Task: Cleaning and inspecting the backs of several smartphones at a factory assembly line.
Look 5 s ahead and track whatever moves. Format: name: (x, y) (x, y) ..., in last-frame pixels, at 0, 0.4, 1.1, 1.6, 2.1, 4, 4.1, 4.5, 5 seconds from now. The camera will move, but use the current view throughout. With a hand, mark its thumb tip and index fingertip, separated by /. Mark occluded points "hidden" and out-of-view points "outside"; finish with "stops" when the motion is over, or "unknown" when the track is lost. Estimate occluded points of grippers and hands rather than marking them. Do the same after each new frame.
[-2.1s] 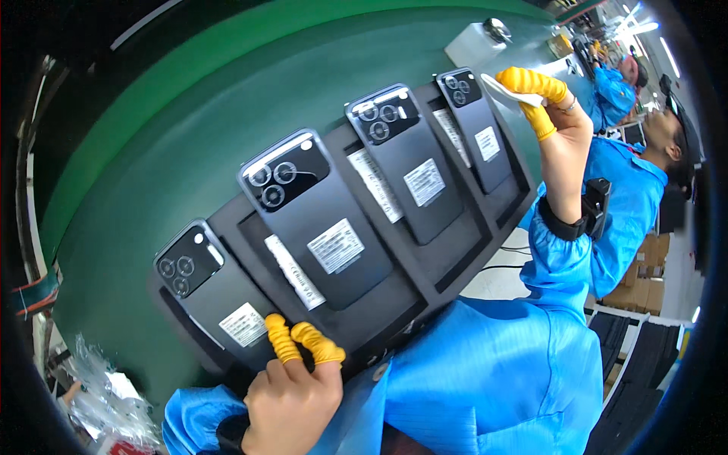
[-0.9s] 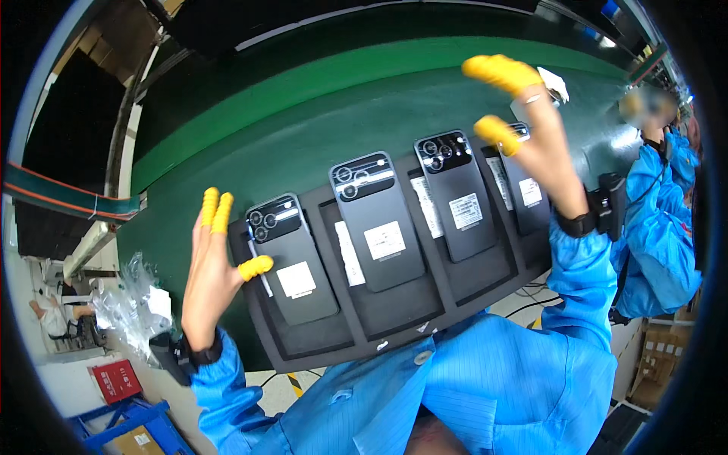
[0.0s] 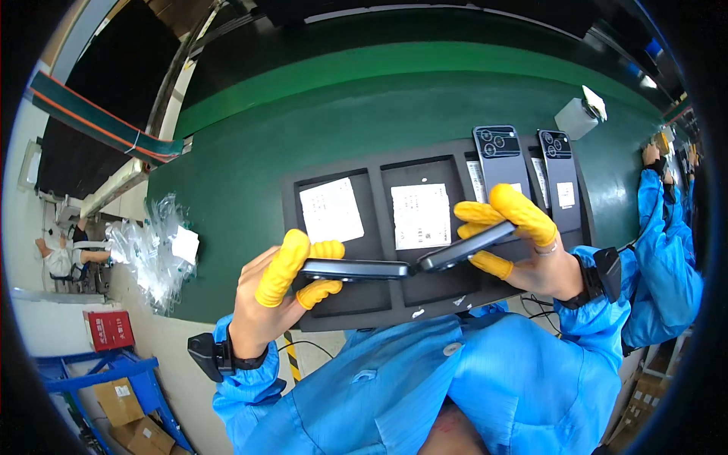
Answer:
dark grey smartphone: (353, 270) (346, 223) (347, 216) (345, 163) (296, 229) (317, 212) stops
dark grey smartphone: (466, 246) (431, 204) (422, 200) (466, 153) (493, 197) (376, 197) stops
dark grey smartphone: (503, 171) (503, 171) (503, 171) hidden hidden (427, 260) (432, 263) (442, 230) (450, 192)
dark grey smartphone: (561, 182) (561, 182) (561, 182) (561, 182) (561, 182) (552, 247) (551, 250) (551, 231) (509, 203)
left hand: (336, 291)/(305, 227) (332, 203)/(302, 148) (331, 188)/(301, 142) (282, 162)/(304, 155) (258, 180)/(291, 164) (413, 264)/(436, 198) (413, 267)/(442, 213) (422, 254)/(417, 155) (450, 140)/(455, 125)
right hand: (475, 261)/(478, 192) (438, 188)/(443, 120) (428, 182)/(437, 120) (490, 124)/(464, 134) (501, 147)/(470, 123) (540, 264)/(586, 208) (538, 267)/(589, 215) (542, 243)/(599, 186) (523, 146)/(513, 120)

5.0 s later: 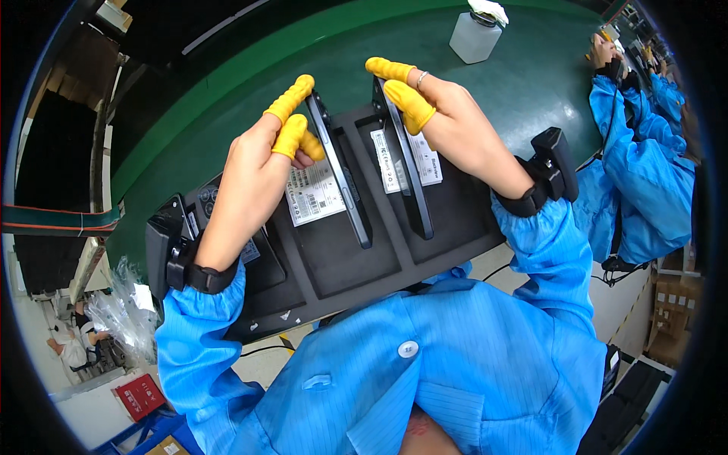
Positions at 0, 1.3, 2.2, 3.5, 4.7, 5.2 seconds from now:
black foam tray: (330, 233) (330, 233) (274, 224) (266, 79) outside outside
dark grey smartphone: (180, 248) (180, 248) (180, 248) (173, 137) outside outside
dark grey smartphone: (216, 210) (216, 210) (216, 210) (227, 84) outside outside
dark grey smartphone: (339, 168) (257, 165) (328, 195) (284, 45) outside outside
dark grey smartphone: (403, 159) (478, 110) (418, 171) outside outside outside
left hand: (295, 122)/(307, 101) (228, 154)/(250, 149) (171, 292)/(162, 282) (162, 180)/(159, 176) (367, 121)/(356, 112) (363, 90)/(352, 46)
right hand: (387, 91)/(374, 67) (495, 88)/(489, 109) (474, 151)/(469, 133) (389, 70)/(363, 68) (362, 156)/(349, 131) (363, 128)/(353, 63)

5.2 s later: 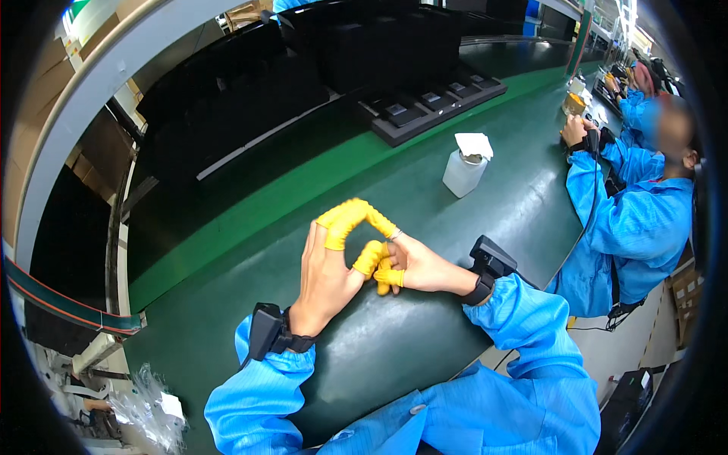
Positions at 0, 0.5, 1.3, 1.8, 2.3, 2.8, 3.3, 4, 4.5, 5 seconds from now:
left hand: (376, 249)/(365, 214) (386, 280)/(394, 249) (387, 284)/(392, 256) (375, 286)/(376, 255) (382, 283)/(377, 244) (378, 269)/(371, 257) (379, 261)/(376, 241) (385, 266)/(382, 255) (208, 174)/(197, 164) (132, 180)/(137, 182)
right hand: (377, 278)/(362, 217) (383, 288)/(372, 276) (388, 283)/(369, 275) (389, 282)/(370, 273) (390, 279)/(376, 263) (388, 282)/(390, 273) (399, 268)/(370, 212) (422, 242)/(358, 229) (396, 244)/(383, 253) (389, 261)/(378, 268)

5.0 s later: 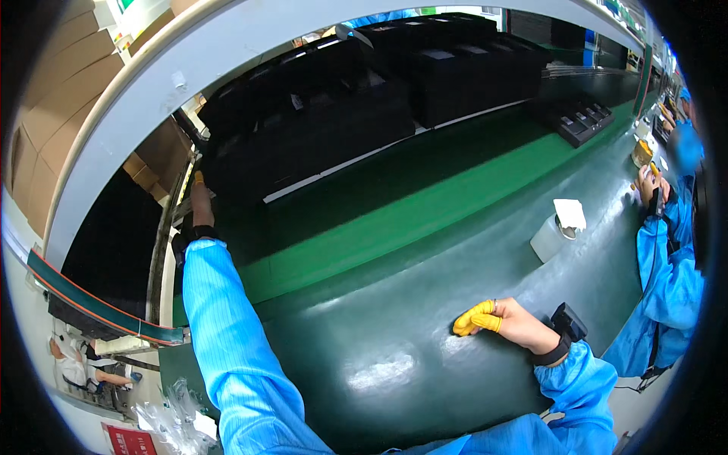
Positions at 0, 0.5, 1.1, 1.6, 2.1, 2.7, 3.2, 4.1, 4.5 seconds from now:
black foam tray: (296, 125) (311, 132) (293, 248) (392, 386) (404, 389) stops
dark grey smartphone: hidden hidden (204, 298) (269, 426) (297, 440) (297, 440) (297, 440) (298, 429) (289, 427)
dark grey smartphone: hidden hidden (268, 241) (349, 401) (372, 406) (373, 417) (365, 418) (352, 392) (352, 392)
dark grey smartphone: hidden hidden (336, 196) (439, 372) (451, 383) (453, 390) (453, 388) (447, 376) (447, 376)
dark grey smartphone: hidden hidden (398, 159) (515, 339) (520, 330) (520, 330) (520, 330) (528, 349) (533, 333)
clear plastic protective films: hidden hidden hidden (350, 411) (350, 411) (375, 413) (365, 413) (354, 392) (354, 392)
left hand: (197, 181)/(202, 183) (215, 169)/(224, 171) (183, 363)/(199, 350) outside/(230, 436) (279, 429)/(275, 405) (354, 372)/(347, 357) (343, 363)/(341, 345) (288, 387)/(286, 373) (269, 378)/(267, 368)
right hand: (472, 318)/(458, 322) (470, 319)/(456, 320) (397, 251)/(391, 241) (480, 433)/(470, 436) (517, 405)/(503, 391) (426, 348)/(438, 334) (430, 355)/(423, 318) (503, 307)/(502, 291) (508, 290)/(506, 271)

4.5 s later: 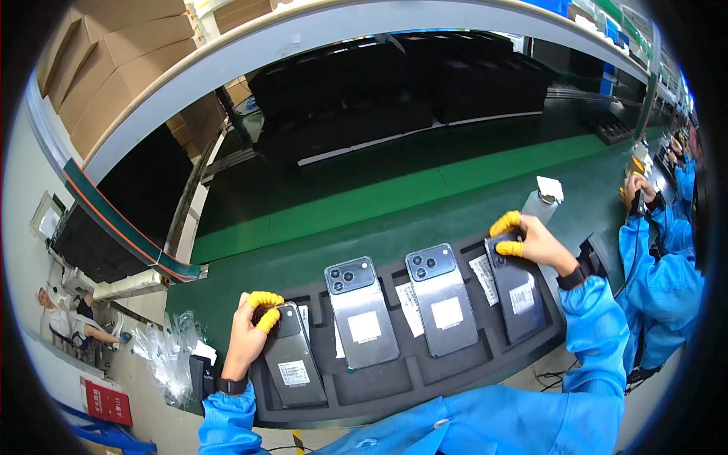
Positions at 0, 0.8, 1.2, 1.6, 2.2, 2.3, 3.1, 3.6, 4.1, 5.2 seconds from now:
dark grey smartphone: (291, 355) (288, 316) stops
dark grey smartphone: (518, 287) (505, 267) stops
clear plastic protective films: (362, 317) (362, 317) (360, 306) (435, 252) (429, 295) (426, 292) (497, 261) (496, 255) (515, 149) (297, 308)
left hand: (277, 312)/(277, 301) (351, 375)/(346, 358) (340, 366)/(345, 348) (396, 363)/(394, 341) (421, 354)/(419, 344) (427, 345)/(421, 334) (496, 336)/(491, 317) (492, 309)/(488, 295) (486, 338)/(489, 317) (272, 387)/(268, 374)
right hand: (495, 249)/(493, 233) (380, 360)/(362, 333) (379, 353)/(369, 335) (453, 281)/(448, 264) (451, 349)/(441, 313) (450, 346)/(442, 314) (508, 313)/(502, 290) (505, 315)/(502, 291) (558, 155)/(558, 143) (298, 379)/(293, 359)

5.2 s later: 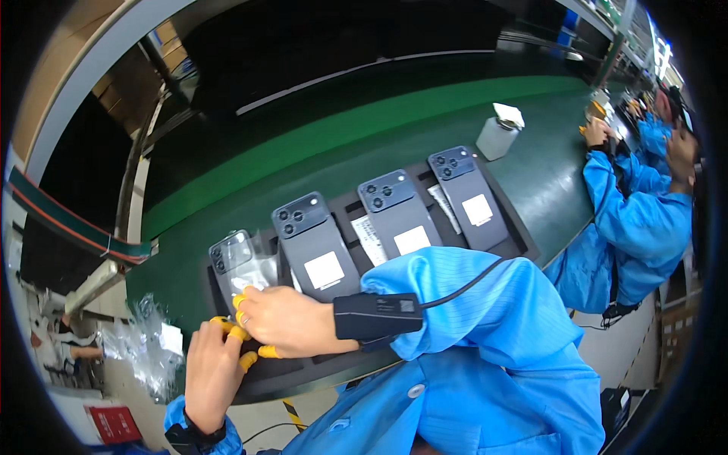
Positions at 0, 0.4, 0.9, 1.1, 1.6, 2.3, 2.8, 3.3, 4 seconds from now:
white cleaning wipe: (508, 114) (508, 114) (508, 114) (508, 114) (508, 114) (505, 121) (503, 121) (518, 132) (461, 159)
clear plastic protective films: (250, 267) (253, 273) (187, 209) (182, 299) (147, 338) (124, 345) (130, 340) hidden hidden
left hand: (243, 360)/(235, 347) (244, 350)/(235, 331) (242, 331)/(181, 295) (228, 343)/(208, 322) (169, 336)/(154, 326) (84, 369)/(105, 351) (104, 357)/(127, 350) (366, 292)/(367, 268) (473, 294)/(469, 257)
right hand: (267, 346)/(257, 325) (275, 340)/(268, 319) (237, 243)/(218, 230) (264, 342)/(230, 327) (548, 171)/(557, 117) (508, 131)/(504, 115) (508, 133)/(506, 124) (534, 123)/(517, 119) (477, 175)/(466, 159)

